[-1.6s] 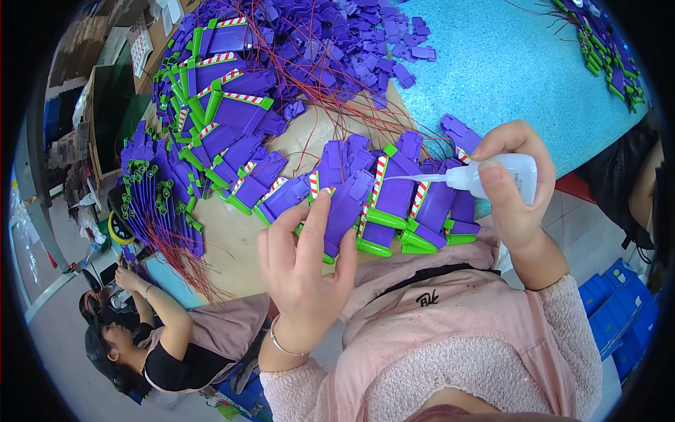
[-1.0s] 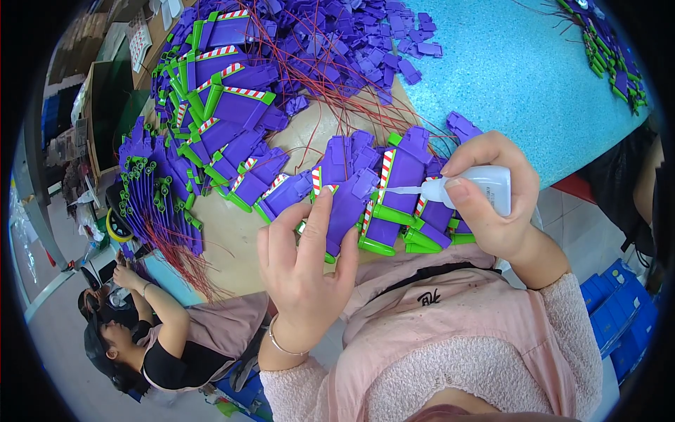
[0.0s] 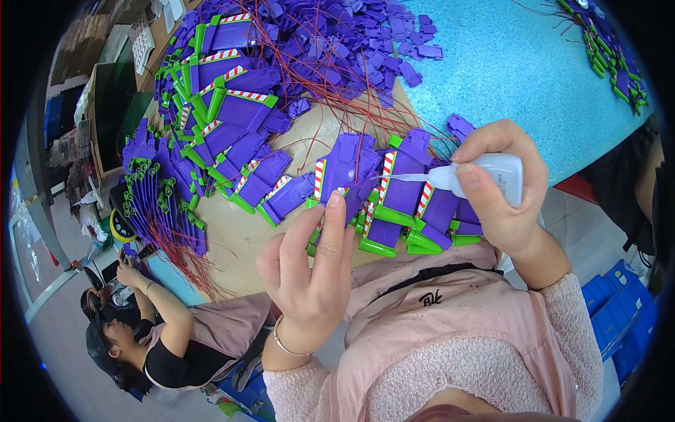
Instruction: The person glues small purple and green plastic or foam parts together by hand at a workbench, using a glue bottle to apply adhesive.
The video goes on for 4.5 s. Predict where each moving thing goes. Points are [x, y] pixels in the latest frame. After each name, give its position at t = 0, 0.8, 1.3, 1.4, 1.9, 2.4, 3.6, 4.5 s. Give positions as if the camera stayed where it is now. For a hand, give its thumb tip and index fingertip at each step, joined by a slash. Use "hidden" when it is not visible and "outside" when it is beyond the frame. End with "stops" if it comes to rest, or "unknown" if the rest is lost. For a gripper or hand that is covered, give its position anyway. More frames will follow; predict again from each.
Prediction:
white glue bottle: [483, 178] [475, 165] [448, 187] [444, 188] [449, 182] [465, 169] [433, 186] [456, 161]
purple and green toy wing: [348, 208] [383, 204] stops
purple and green toy wing: [287, 198] [274, 214] [311, 211] [311, 211] [314, 207] [325, 200] hidden hidden
purple and green toy wing: [259, 179] [259, 179] [259, 179] [259, 179] [259, 179] [259, 179] [323, 200] [316, 178]
left hand: [342, 233]/[333, 199] [286, 225]/[261, 201] [325, 226]/[299, 191] [326, 228]/[298, 192] [320, 226]/[306, 195] [321, 206]/[312, 173] [317, 236]/[306, 193] [310, 211]/[306, 175]
right hand: [451, 174]/[459, 158] [453, 149]/[458, 139] [414, 185]/[421, 164] [408, 188]/[417, 166] [412, 183]/[422, 160] [439, 161]/[446, 144] [397, 190]/[407, 168] [423, 157]/[432, 137]

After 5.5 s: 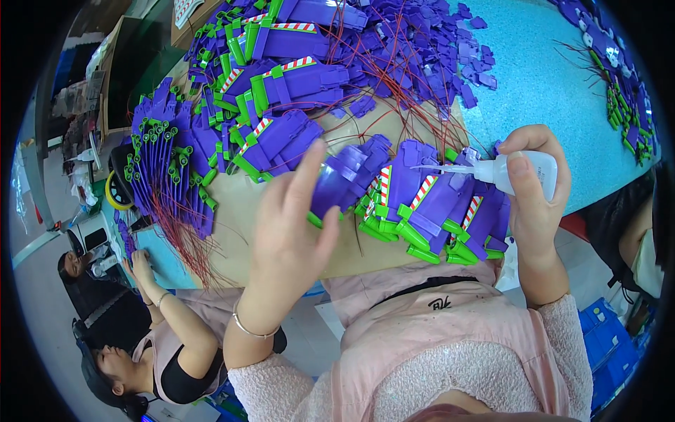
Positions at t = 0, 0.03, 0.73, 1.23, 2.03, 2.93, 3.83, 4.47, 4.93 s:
white glue bottle: [519, 174] [519, 174] [488, 195] [495, 191] [488, 160] [454, 166] [486, 162] [467, 176] [461, 186]
purple and green toy wing: [335, 185] [340, 187] [372, 189] [374, 194] [400, 183] stops
purple and green toy wing: [274, 142] [274, 142] [274, 142] [274, 142] [277, 146] [340, 179] [369, 167] stops
purple and green toy wing: hidden hidden hidden hidden [312, 91] [312, 91] [328, 106] [343, 197] [344, 195]
left hand: [324, 211]/[311, 151] [328, 212]/[319, 151] [347, 226]/[363, 182] [341, 224]/[371, 183] [280, 165]/[265, 133] [337, 205]/[328, 168] [339, 138]/[321, 105] [336, 221]/[321, 183] [335, 220]/[323, 183]
right hand: [504, 155]/[505, 148] [505, 156]/[505, 148] [455, 194]/[466, 175] [463, 187]/[475, 168] [463, 148]/[470, 136] [417, 172]/[427, 149] [454, 159]/[466, 135] [433, 177]/[444, 155] [423, 191]/[435, 168]

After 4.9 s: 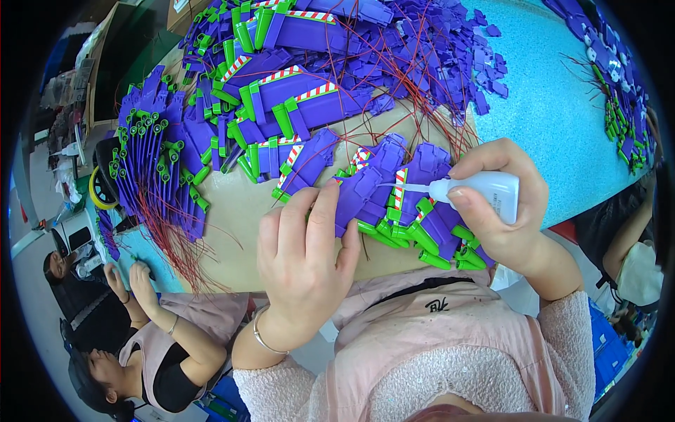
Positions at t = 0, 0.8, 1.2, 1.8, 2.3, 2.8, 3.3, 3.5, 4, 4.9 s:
white glue bottle: [480, 194] [504, 188] [504, 186] [482, 208] [495, 203] [522, 192] [517, 193] [509, 203] [505, 215] [522, 201]
purple and green toy wing: [353, 198] [376, 197] [376, 197] hidden hidden hidden hidden hidden hidden hidden
purple and green toy wing: [325, 109] [323, 110] [321, 175] [350, 213] [360, 212] [389, 209] [389, 209] hidden hidden hidden
purple and green toy wing: [307, 164] [307, 164] [307, 164] [307, 164] [307, 164] [307, 164] [325, 215] [356, 218] [362, 219] [398, 214]
left hand: [340, 224]/[331, 185] [319, 135]/[311, 92] [315, 199]/[303, 153] [336, 239]/[334, 195] [331, 233]/[344, 202] [311, 219]/[302, 173] [308, 250]/[299, 206] [332, 258]/[340, 214] [326, 257]/[344, 216] [275, 181]/[268, 151]
right hand: [441, 198]/[454, 175] [470, 185]/[485, 161] [473, 181]/[486, 159] [442, 216]/[454, 191] [459, 207]/[472, 181] [493, 189]/[506, 162] [490, 187]/[501, 163] [476, 201]/[490, 174] [465, 218]/[481, 193] [495, 194]/[507, 170]

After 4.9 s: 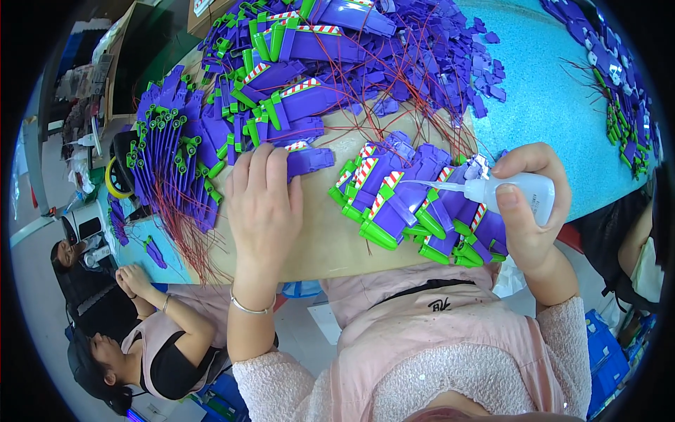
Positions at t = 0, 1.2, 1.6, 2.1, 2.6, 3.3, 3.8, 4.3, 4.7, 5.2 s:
white glue bottle: [515, 195] [475, 185] [498, 177] [505, 177] [503, 182] [496, 200] [534, 187] [510, 192] [495, 199] [490, 207]
purple and green toy wing: [295, 161] [342, 191] [345, 179] [393, 195] hidden hidden hidden hidden hidden hidden
purple and green toy wing: [306, 102] [306, 102] [306, 102] [307, 106] [355, 202] [364, 199] [397, 209] [399, 216] stops
purple and green toy wing: hidden hidden hidden hidden [291, 155] [291, 155] [291, 155] [290, 161] [353, 208] [352, 211]
left hand: [287, 176]/[282, 147] [323, 224]/[337, 185] [336, 213]/[332, 171] [312, 132]/[300, 104] [344, 227]/[338, 187] [339, 226]/[351, 190] [395, 233]/[388, 190] [286, 183]/[276, 162] [342, 235]/[346, 201] [337, 234]/[350, 201]
right hand: [490, 189]/[500, 166] [436, 188]/[448, 164] [463, 178]/[475, 153] [481, 168]/[490, 150] [475, 178]/[485, 157] [457, 202]/[471, 176] [515, 176]/[521, 156] [487, 185]/[493, 166] [464, 196]/[474, 175] [451, 211]/[464, 187]

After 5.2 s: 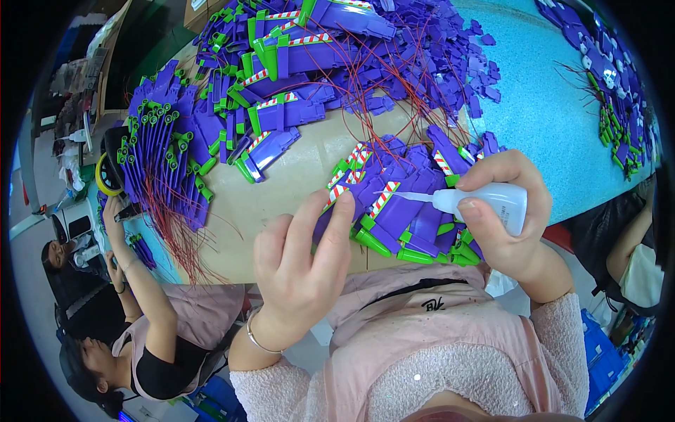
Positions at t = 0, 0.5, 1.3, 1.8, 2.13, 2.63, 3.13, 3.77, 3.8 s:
white glue bottle: [486, 205] [499, 195] [487, 186] [472, 198] [467, 201] [488, 191] [486, 183] [467, 193] [471, 190]
purple and green toy wing: [346, 209] [319, 174] [316, 168] [316, 168] [316, 168] hidden hidden hidden hidden
purple and green toy wing: [267, 152] [267, 152] [332, 213] [340, 208] [344, 207] [324, 172] hidden hidden hidden
purple and green toy wing: [287, 114] [287, 114] [287, 114] [287, 114] [287, 114] [287, 114] [311, 174] [344, 196] [344, 196]
left hand: [330, 233]/[344, 199] [321, 206]/[321, 172] [334, 228]/[316, 192] [340, 228]/[325, 189] [330, 226]/[331, 190] [307, 162]/[296, 139] [297, 202]/[293, 161] [324, 230]/[332, 186] [324, 230]/[333, 186]
right hand: [447, 209]/[460, 185] [464, 195]/[477, 172] [457, 184]/[468, 161] [435, 206]/[446, 182] [433, 205]/[444, 178] [455, 192]/[469, 167] [454, 180]/[467, 158] [428, 196]/[441, 174] [430, 194]/[443, 172]

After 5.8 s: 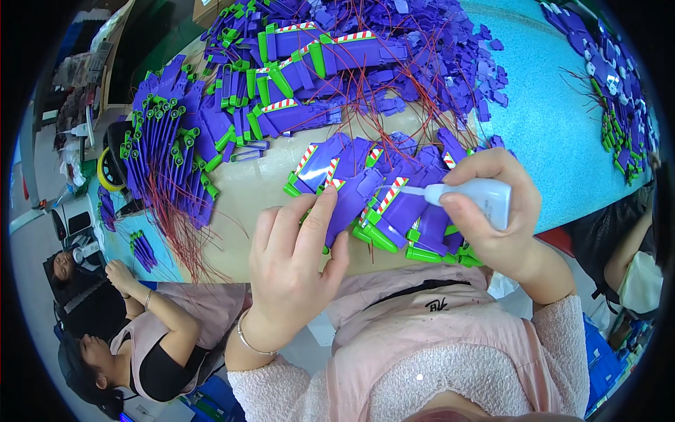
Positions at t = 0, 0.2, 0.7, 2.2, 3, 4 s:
white glue bottle: [472, 199] [478, 200] [493, 194] [472, 204] [497, 186] [475, 183]
purple and green toy wing: [349, 204] [349, 203] [355, 174] [344, 167] hidden hidden
purple and green toy wing: [290, 118] [290, 118] [290, 118] [347, 203] [352, 186] hidden
purple and green toy wing: hidden hidden hidden [303, 120] [303, 120] [320, 202]
left hand: [330, 235]/[332, 191] [326, 232]/[335, 194] [334, 204]/[337, 169] [339, 230]/[333, 182] [353, 220]/[349, 172] [297, 219]/[299, 187]
right hand: [435, 206]/[448, 184] [438, 201]/[452, 178] [456, 194]/[472, 170] [437, 208]/[448, 187] [466, 185]/[481, 162] [442, 179]/[454, 164]

